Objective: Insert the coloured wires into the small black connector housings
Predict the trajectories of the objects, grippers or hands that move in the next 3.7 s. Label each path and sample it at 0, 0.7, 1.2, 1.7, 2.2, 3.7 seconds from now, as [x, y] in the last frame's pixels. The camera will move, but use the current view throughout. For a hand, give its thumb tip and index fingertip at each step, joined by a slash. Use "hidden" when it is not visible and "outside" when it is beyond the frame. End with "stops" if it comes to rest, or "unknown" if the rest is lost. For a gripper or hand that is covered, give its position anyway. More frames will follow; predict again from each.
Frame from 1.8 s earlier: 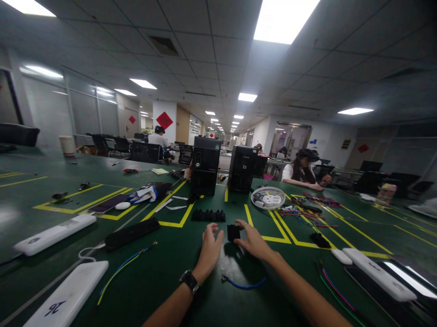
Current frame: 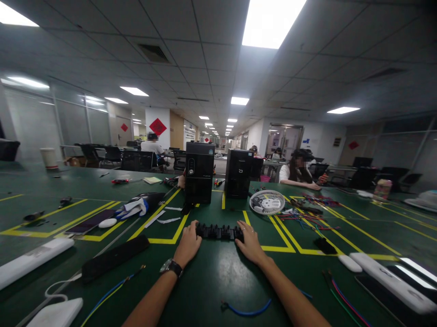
right hand: [238, 240]/[237, 222] [232, 239]/[230, 221] [231, 239]/[228, 221] [229, 239]/[228, 222] [230, 239]/[228, 221] [236, 226]/[234, 224]

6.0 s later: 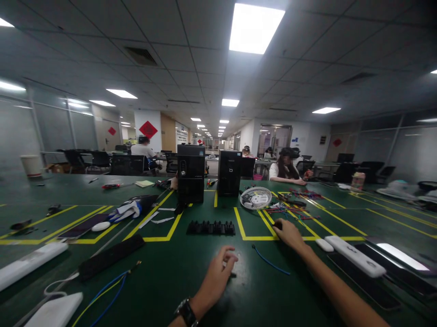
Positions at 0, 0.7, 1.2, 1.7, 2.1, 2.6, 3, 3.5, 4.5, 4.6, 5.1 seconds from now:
black connector housing: [278, 225] [211, 257] [217, 255] [219, 256] [218, 260] [221, 260] [222, 258] [209, 261] [202, 262] [200, 257] [183, 249]
short blue wire: [270, 263] [250, 256] [227, 255] [226, 251] [224, 256] [223, 258] [223, 259] [222, 261] [212, 264] [211, 259] [211, 267]
left hand: [233, 254]/[235, 249] [206, 242]/[212, 241] [212, 245]/[216, 239] [217, 249]/[223, 239] [215, 253]/[223, 243] [219, 251]/[226, 245] [219, 249]/[225, 245] [203, 248]/[209, 242] [197, 246]/[203, 240] [194, 244]/[200, 238] [177, 238]/[180, 229]
right hand: [265, 224]/[267, 220] [252, 251]/[253, 252] [227, 248]/[229, 255] [225, 250]/[230, 256] [224, 253]/[230, 260] [224, 255]/[232, 262] [225, 253]/[229, 263] [226, 258]/[224, 266] [218, 264]/[216, 274] [217, 261]/[214, 274] [217, 272]/[212, 286]

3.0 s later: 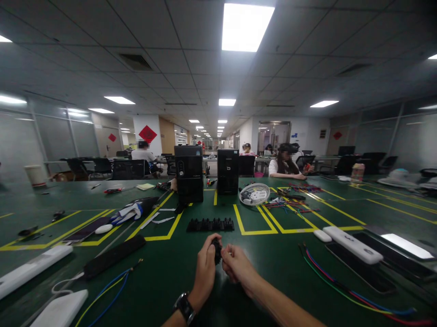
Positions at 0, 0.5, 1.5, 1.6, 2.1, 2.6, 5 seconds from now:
black connector housing: [216, 250] [206, 253] [198, 254] [196, 248] [181, 243] [218, 255] [241, 224]
short blue wire: [219, 252] [218, 254] [209, 258] [207, 252] [208, 261] [219, 288] [193, 309]
left hand: [215, 243]/[222, 239] [201, 244]/[207, 238] [195, 242]/[201, 235] [192, 240]/[198, 234] [175, 235]/[178, 227] [212, 238]/[214, 238] [190, 310]/[192, 306]
right hand: [221, 247]/[226, 256] [223, 252]/[221, 260] [215, 258]/[214, 268] [214, 255]/[212, 268] [214, 266]/[211, 279] [223, 265]/[216, 242] [241, 229]/[241, 216]

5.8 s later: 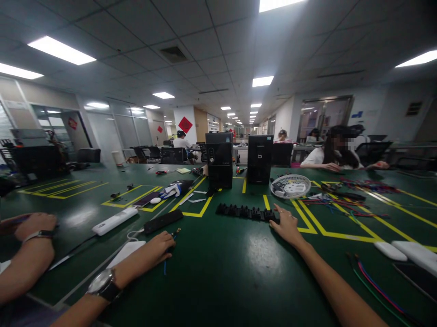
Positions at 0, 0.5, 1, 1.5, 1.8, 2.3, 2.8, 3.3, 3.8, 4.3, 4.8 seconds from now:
black connector housing: [262, 215] [262, 215] [262, 215] [283, 219] [318, 224] [331, 224] stops
black connector housing: [274, 216] [272, 217] [272, 217] [295, 220] [332, 225] [344, 226] stops
black connector housing: [221, 209] [221, 209] [221, 209] [241, 213] [272, 219] [282, 221] [270, 223] [234, 230] [236, 231] [234, 229] [233, 226]
black connector housing: [231, 211] [231, 211] [231, 211] [250, 215] [282, 219] [294, 221] stops
black connector housing: [241, 212] [241, 212] [241, 212] [260, 216] [292, 221] [305, 222] stops
black connector housing: [251, 213] [251, 213] [251, 213] [271, 218] [305, 222] [318, 223] stops
short blue wire: [165, 262] [155, 258] stops
red wire: [384, 293] [384, 293] [384, 293] [384, 293] [384, 293] outside outside [286, 267] [266, 279] [260, 248] [263, 254]
left hand: [169, 253]/[176, 251] [189, 232]/[194, 224] [219, 196]/[218, 199] [239, 198]/[238, 201] [270, 205]/[268, 205] [287, 225]/[279, 215] [276, 234]/[268, 218] [234, 222]/[235, 220] [232, 221]/[236, 220] [230, 219]/[234, 216] [232, 220]/[235, 215]
right hand: [272, 220]/[273, 204] [275, 224]/[275, 210] [292, 245]/[285, 231] [356, 247]/[353, 247] [361, 268]/[368, 268] [368, 274]/[375, 280] [392, 268]/[390, 271] [262, 255]/[260, 259] [260, 213]/[258, 213] [241, 232]/[239, 234] [240, 234]/[238, 236]

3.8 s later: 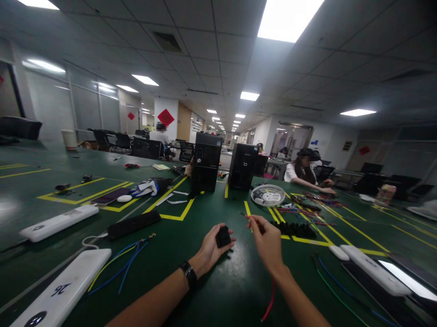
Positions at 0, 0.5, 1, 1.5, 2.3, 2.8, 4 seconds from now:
black connector housing: [223, 236] [222, 234] [222, 231] [221, 228] [222, 229] [218, 226] [218, 235]
red wire: [273, 286] [258, 255] [262, 260] [265, 262] [266, 266] [266, 276] [252, 278]
left hand: [220, 225]/[223, 224] [219, 224]/[223, 221] [222, 224]/[224, 219] [228, 230]/[224, 217] [229, 230]/[227, 218] [223, 225]/[219, 212] [214, 223]/[213, 216]
right hand: [254, 219]/[250, 218] [231, 238]/[228, 239] [230, 240]/[226, 242] [229, 242]/[225, 247] [228, 245]/[223, 250] [224, 246]/[218, 255] [217, 251]/[213, 259]

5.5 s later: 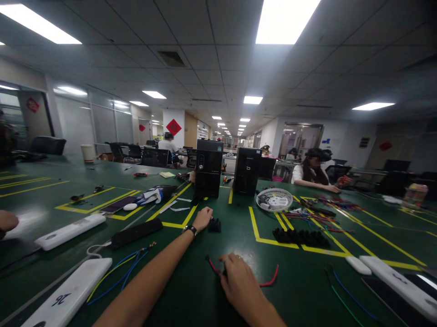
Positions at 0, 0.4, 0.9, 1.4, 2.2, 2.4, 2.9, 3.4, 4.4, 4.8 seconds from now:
black connector housing: [214, 225] [211, 223] [205, 217] stops
black connector housing: [279, 235] [279, 235] [279, 235] [279, 235] [232, 244] [238, 246] [237, 244] [234, 243] [238, 246] [235, 247]
red wire: [259, 285] [195, 254] outside stops
green wire with yellow end: [347, 305] [347, 305] [347, 305] [343, 300] [254, 263] [257, 266] [250, 262] [248, 273] [247, 271] [244, 271]
left hand: [214, 211]/[214, 213] [208, 228]/[213, 217] [201, 221]/[210, 212] [285, 240]/[276, 228] [245, 255]/[231, 233] [249, 258]/[236, 234] [242, 253]/[235, 235] [237, 237]/[234, 235] [238, 235]/[234, 230] [232, 232]/[234, 232]
right hand: [225, 275]/[219, 262] [203, 276]/[203, 272] [220, 246]/[216, 248] [351, 308]/[349, 312] [258, 265]/[250, 252] [260, 268]/[252, 252] [257, 270]/[249, 254] [253, 276]/[244, 261] [251, 273]/[246, 270] unknown

